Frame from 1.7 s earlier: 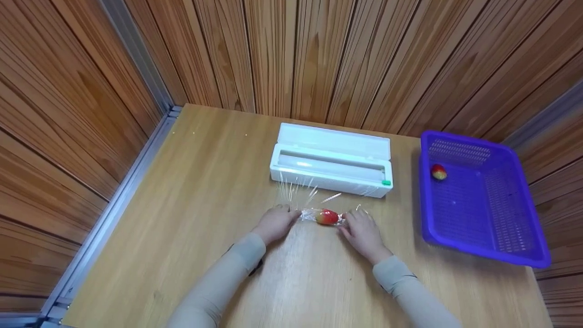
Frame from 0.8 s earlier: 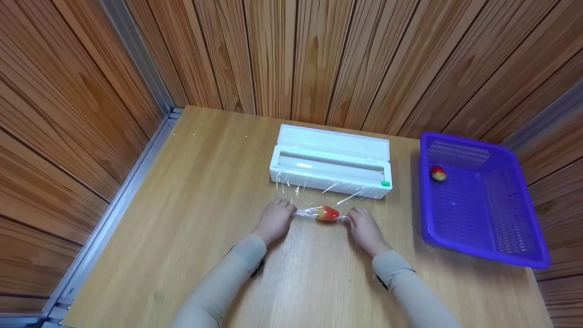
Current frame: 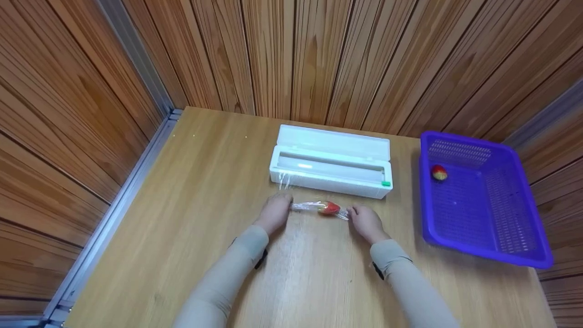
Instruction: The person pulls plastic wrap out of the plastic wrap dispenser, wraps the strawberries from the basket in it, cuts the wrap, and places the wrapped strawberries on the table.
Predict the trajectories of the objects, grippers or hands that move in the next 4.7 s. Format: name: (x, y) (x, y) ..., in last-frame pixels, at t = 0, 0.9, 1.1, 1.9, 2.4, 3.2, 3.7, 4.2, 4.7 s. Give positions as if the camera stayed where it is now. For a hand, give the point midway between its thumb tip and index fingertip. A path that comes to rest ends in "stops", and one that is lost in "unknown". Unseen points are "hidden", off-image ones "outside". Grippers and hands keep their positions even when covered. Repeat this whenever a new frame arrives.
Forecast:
clear plastic wrap sheet: (321, 205) (321, 207) (321, 209) (331, 209) (332, 210) (336, 207) stops
left hand: (295, 203) (291, 203) (295, 200) (335, 212) (336, 215) (338, 213) (357, 197) (384, 184) (388, 184)
right hand: (353, 211) (348, 216) (348, 216) (353, 218) (386, 199) (381, 183) stops

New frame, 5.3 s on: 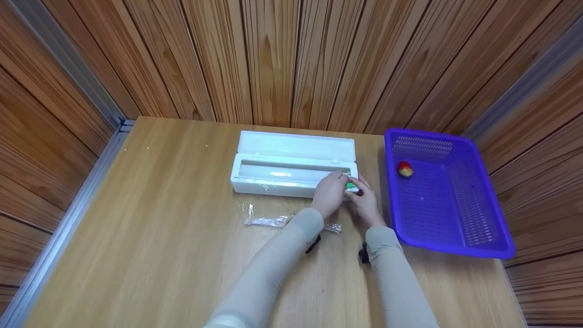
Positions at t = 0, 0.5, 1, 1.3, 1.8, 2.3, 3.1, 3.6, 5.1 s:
clear plastic wrap sheet: (282, 220) (282, 220) (282, 220) (282, 220) (282, 220) (282, 220) (282, 220) (282, 220) (284, 239)
green slide cutter: (350, 185) (341, 184) (297, 182) (269, 179) (264, 178) (265, 178) (247, 175) (236, 174) (235, 177)
left hand: (352, 185) (341, 185) (301, 181) (275, 172) (269, 179) (273, 177) (248, 175) (246, 174) (304, 231)
right hand: (351, 185) (349, 185) (348, 186) (349, 186) (348, 185) (348, 186) (349, 186) (349, 186) (345, 199)

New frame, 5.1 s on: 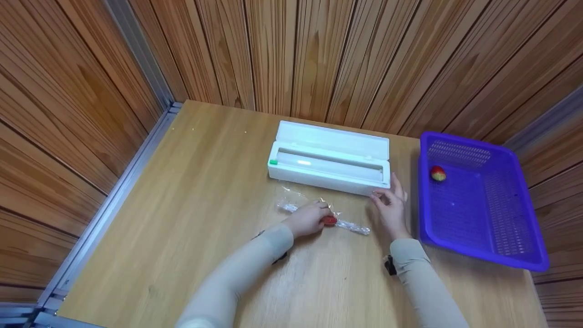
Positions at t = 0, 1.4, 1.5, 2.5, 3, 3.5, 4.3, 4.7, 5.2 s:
left hand: (333, 220) (334, 204) (333, 204) (330, 225) (331, 226) (332, 229) (335, 224) (333, 221) (321, 214)
right hand: (376, 195) (354, 256) (353, 256) (337, 229) (333, 228) (336, 228) (336, 227) (337, 225) (340, 225)

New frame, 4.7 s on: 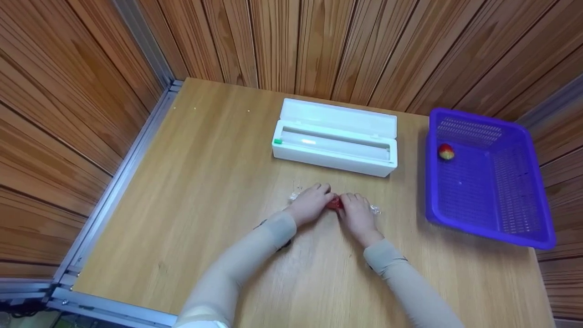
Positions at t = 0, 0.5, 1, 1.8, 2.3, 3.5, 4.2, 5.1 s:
red and yellow strawberry: (334, 202) (336, 203) (337, 200) (331, 199) (330, 195) (333, 198) (319, 203) (281, 182)
clear plastic wrap sheet: (334, 202) (332, 201) (335, 198) (331, 205) (332, 194) (334, 196) (320, 202) (282, 180)
left hand: (338, 201) (326, 193) (331, 193) (331, 193) (329, 192) (331, 195) (328, 204) (289, 180)
right hand: (342, 204) (346, 204) (348, 198) (346, 197) (346, 192) (348, 189) (334, 196) (296, 174)

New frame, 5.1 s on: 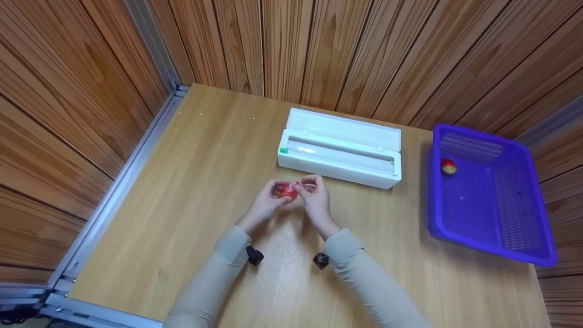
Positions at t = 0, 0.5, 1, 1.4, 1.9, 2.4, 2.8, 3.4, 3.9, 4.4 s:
red and yellow strawberry: (287, 191) (259, 163) (255, 154) (253, 157) (254, 154) stops
clear plastic wrap sheet: (289, 190) (260, 162) (255, 154) (253, 157) (254, 154) stops
left hand: (295, 189) (264, 164) (260, 155) (257, 157) (257, 152) (256, 149) (256, 148) (265, 152) (290, 155) (305, 157)
right hand: (302, 184) (272, 176) (266, 169) (263, 168) (263, 163) (262, 160) (266, 164) (281, 182) (319, 196) (361, 192)

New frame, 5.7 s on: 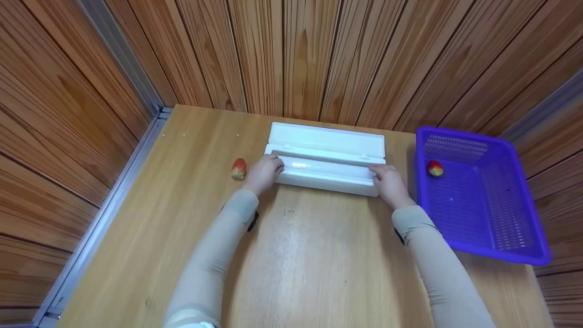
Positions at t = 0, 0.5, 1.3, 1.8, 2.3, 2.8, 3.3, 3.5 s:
clear plastic wrap sheet: (326, 168) (326, 166) (325, 162) (326, 158) (327, 153) (328, 148) (330, 144) hidden
left hand: (288, 169) (287, 167) (283, 160) (281, 152) (281, 144) (280, 134) (278, 125) unknown
right hand: (376, 173) (377, 175) (376, 166) (378, 163) (386, 154) (392, 145) (400, 133) unknown

